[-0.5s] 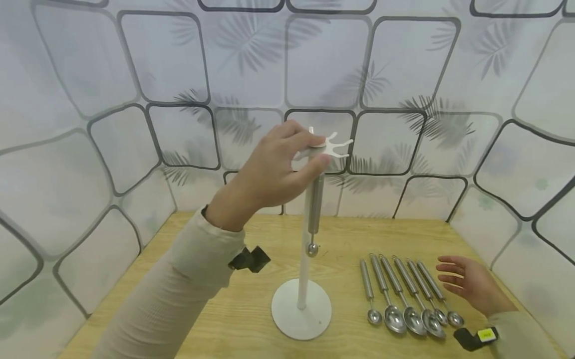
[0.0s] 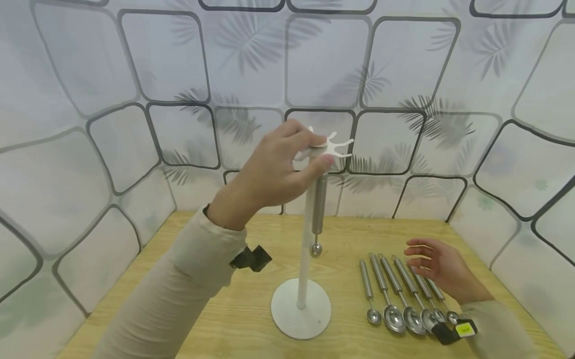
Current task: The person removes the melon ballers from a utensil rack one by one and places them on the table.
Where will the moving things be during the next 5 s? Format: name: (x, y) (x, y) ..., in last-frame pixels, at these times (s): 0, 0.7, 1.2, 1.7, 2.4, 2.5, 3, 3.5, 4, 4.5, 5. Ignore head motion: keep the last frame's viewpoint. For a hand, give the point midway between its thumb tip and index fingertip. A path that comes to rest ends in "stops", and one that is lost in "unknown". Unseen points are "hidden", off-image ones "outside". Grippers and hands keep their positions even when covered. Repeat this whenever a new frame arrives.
small steel melon baller: (319, 211) (319, 211) (319, 211) (319, 211) (336, 203) (337, 203) (366, 196) (403, 206) (430, 233) (446, 256) (452, 279)
left hand: (329, 154) (328, 149) (328, 148) (328, 147) (323, 143) (322, 140) stops
right hand: (413, 240) (378, 223) (359, 216) (346, 208) (328, 218) (329, 219) (355, 211) (395, 219) (426, 236) (443, 259) (447, 284)

